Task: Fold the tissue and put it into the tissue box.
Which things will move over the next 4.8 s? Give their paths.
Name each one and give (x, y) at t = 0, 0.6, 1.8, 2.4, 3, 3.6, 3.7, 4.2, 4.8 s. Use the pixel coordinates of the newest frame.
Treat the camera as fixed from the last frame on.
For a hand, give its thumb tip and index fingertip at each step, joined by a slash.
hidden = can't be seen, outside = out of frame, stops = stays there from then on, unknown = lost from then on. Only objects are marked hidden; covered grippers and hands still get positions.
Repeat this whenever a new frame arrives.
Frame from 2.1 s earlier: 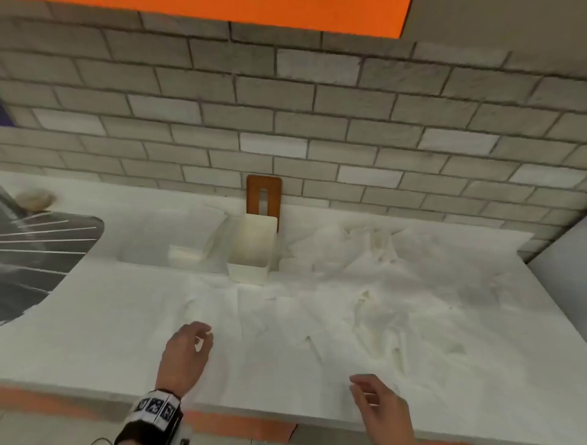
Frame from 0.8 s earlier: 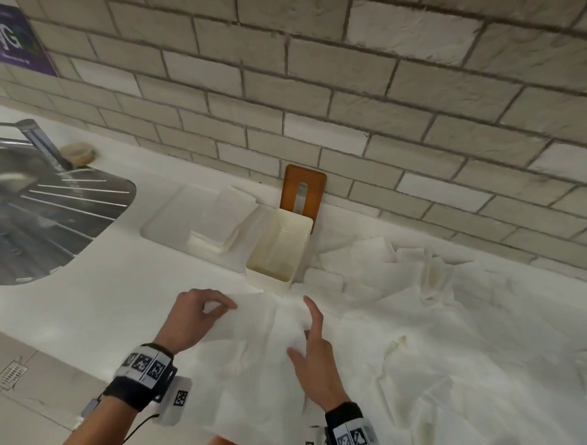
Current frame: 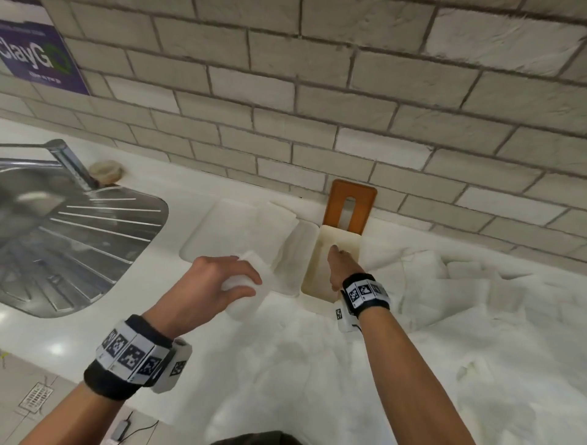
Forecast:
white tissue: (246, 286) (309, 268) (332, 266) hidden hidden hidden hidden hidden hidden
white tissue: hidden hidden (320, 376) (336, 236) (334, 250) hidden hidden hidden hidden
white tissue: hidden hidden (302, 313) (264, 299) (298, 258) (329, 256) (333, 256) (333, 273) (333, 273)
left hand: (255, 292)/(259, 285) (296, 220)/(307, 189) (283, 304)/(280, 307) (257, 283)/(250, 274) (293, 241)/(298, 225) (297, 260)/(303, 245) (281, 273)/(288, 269) (289, 362)/(294, 353) (283, 333)/(286, 332)
right hand: (334, 281)/(333, 248) (325, 277)/(324, 274) (328, 368)/(341, 367) (366, 209)/(373, 185) (327, 282)/(332, 279) (341, 269)/(339, 260) (335, 278)/(338, 270) (312, 320)/(313, 321) (348, 389)/(338, 382)

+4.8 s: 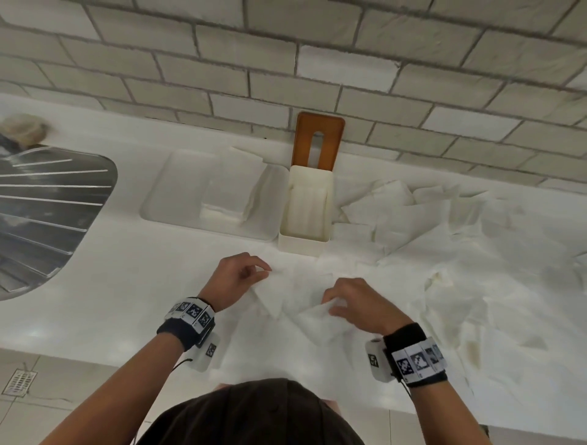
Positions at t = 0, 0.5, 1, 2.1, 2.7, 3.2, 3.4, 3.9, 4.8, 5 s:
white tissue: (319, 323) (326, 154) (310, 192) hidden hidden hidden hidden hidden hidden hidden
white tissue: (272, 292) (270, 223) (298, 126) (300, 190) (300, 190) (300, 190) hidden hidden hidden hidden
white tissue: hidden hidden hidden hidden (282, 306) (294, 245) (317, 173) (305, 191) hidden hidden
white tissue: hidden hidden hidden (259, 297) (247, 306) (245, 259) (251, 253) (244, 204) (311, 194) (313, 188)
left hand: (266, 274)/(269, 273) (258, 211)/(254, 198) (274, 123)/(279, 115) (259, 291)/(255, 267) (241, 303)/(235, 290) (219, 271)/(212, 273) (228, 262)/(218, 262) (243, 186)/(243, 167) (310, 178)/(299, 137) (305, 169)/(314, 139)
right hand: (332, 312)/(323, 308) (347, 129)/(345, 127) (307, 222)/(300, 222) (295, 216)/(294, 210) (274, 279)/(277, 265) (307, 211)/(303, 210) (335, 143)/(336, 134) (309, 225)/(307, 220) (311, 194)/(336, 176) (317, 207)/(328, 192)

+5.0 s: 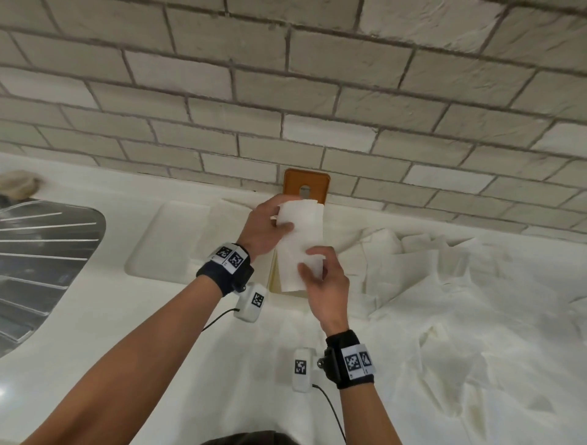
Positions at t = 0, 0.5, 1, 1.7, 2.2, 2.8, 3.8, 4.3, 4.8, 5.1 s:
white tissue: (299, 244) (298, 252) (299, 263) (299, 263) (299, 263) hidden hidden hidden hidden hidden
white tissue: hidden hidden (343, 311) (344, 324) (316, 206) (288, 263) hidden hidden hidden hidden
white tissue: hidden hidden hidden (426, 307) (398, 246) (305, 214) (297, 267) stops
white tissue: hidden hidden hidden hidden hidden hidden (376, 370) (416, 380) (495, 390) (493, 411)
white tissue: hidden hidden hidden hidden hidden hidden hidden hidden (381, 362) (392, 328)
left hand: (291, 226)/(299, 198) (271, 274)/(278, 256) (355, 348)/(345, 334) (337, 310)/(334, 311) (305, 195)/(308, 192) (308, 289)/(295, 295) (351, 352)/(344, 318) (369, 330)/(356, 313) (353, 365)/(378, 345) (392, 322)/(385, 304)
right hand: (303, 265)/(314, 250) (296, 277)/(301, 268) (412, 294)/(423, 278) (446, 292)/(443, 268) (414, 220)/(417, 218) (300, 255)/(296, 254) (380, 354)/(387, 334) (420, 357)/(429, 360) (504, 380)/(511, 379) (463, 397)/(461, 393)

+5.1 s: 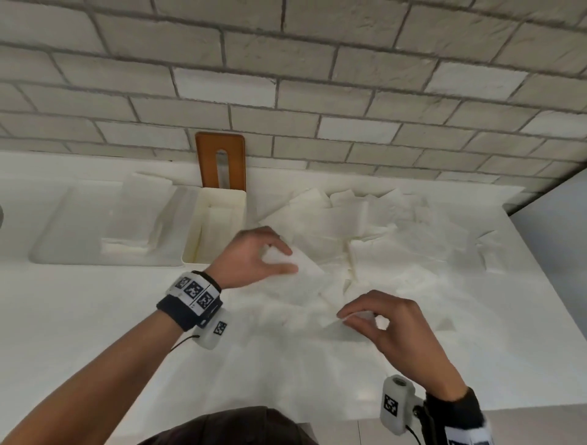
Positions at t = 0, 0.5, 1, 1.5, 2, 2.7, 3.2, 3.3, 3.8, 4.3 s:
white tissue: (349, 327) (231, 272) (156, 252) (158, 194) (196, 210) (195, 217) (195, 217) (195, 217) (195, 217) hidden
white tissue: (295, 275) (221, 241) (199, 211) hidden hidden hidden hidden hidden hidden hidden
white tissue: hidden hidden hidden hidden hidden (267, 277) (246, 275) (220, 258) (176, 254) hidden
white tissue: hidden hidden hidden hidden hidden hidden hidden (270, 267) (246, 254) (178, 233)
left hand: (295, 269)/(289, 254) (243, 243)/(238, 213) (198, 206)/(202, 205) (192, 177)/(185, 170) (190, 239)/(186, 223) (258, 285)/(252, 268) (239, 257)/(230, 246) (222, 254)/(209, 236) (164, 236)/(168, 230) (196, 213)/(220, 207)
right hand: (345, 323)/(340, 320) (233, 258)/(241, 248) (212, 228)/(225, 220) (216, 211)/(244, 192) (214, 246)/(228, 224) (274, 281)/(282, 275) (263, 259)/(266, 249) (265, 251)/(277, 254) (271, 248)/(278, 248) (240, 222)/(242, 218)

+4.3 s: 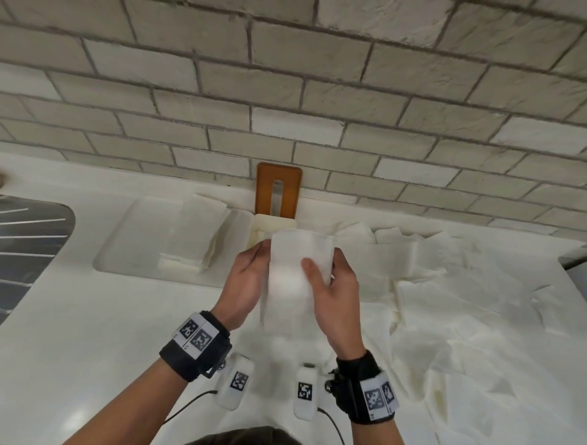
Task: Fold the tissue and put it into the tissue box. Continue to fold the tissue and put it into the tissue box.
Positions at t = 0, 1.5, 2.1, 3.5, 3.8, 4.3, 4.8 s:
white tissue: (295, 278) (288, 262) (288, 262) (288, 262) (288, 262) hidden hidden
white tissue: hidden hidden (355, 334) (343, 333) (325, 303) (306, 266) (272, 242)
left hand: (266, 245)/(289, 241) (283, 311)/(288, 303) (301, 314)/(301, 312) (324, 300)/(328, 297) (311, 267)/(317, 272) (281, 229)/(283, 222) (243, 279)/(240, 257)
right hand: (309, 258)/(311, 253) (333, 308)/(328, 303) (362, 336)/(377, 344) (343, 309)/(345, 299) (334, 320)/(343, 309) (306, 283)/(335, 268) (271, 272)/(278, 258)

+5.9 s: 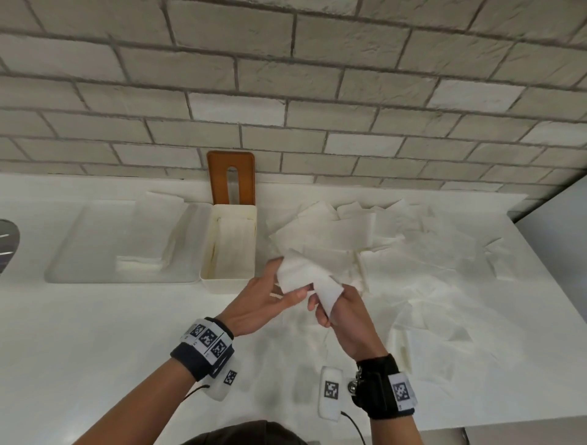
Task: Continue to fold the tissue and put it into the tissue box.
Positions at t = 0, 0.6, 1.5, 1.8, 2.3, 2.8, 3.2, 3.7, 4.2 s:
white tissue: (309, 278) (249, 303) (227, 257) hidden hidden hidden hidden hidden hidden
white tissue: hidden (298, 321) (243, 292) (240, 277) (230, 235) (229, 235) (233, 243) (233, 243) hidden
white tissue: hidden hidden hidden hidden hidden hidden hidden (297, 282) (250, 237)
left hand: (306, 290)/(292, 258) (238, 289)/(225, 270) (223, 258)/(241, 264) (221, 251)/(242, 254) (207, 210)/(222, 216) (202, 273)/(199, 255) (255, 283)/(259, 278) (288, 290)/(275, 272) (236, 231)/(230, 224)
right hand: (321, 280)/(307, 292) (283, 340)/(284, 313) (239, 280)/(249, 267) (232, 268)/(243, 251) (232, 249)/(251, 229) (225, 266)/(239, 245) (306, 294)/(283, 281) (297, 268)/(300, 269) (266, 269)/(280, 248)

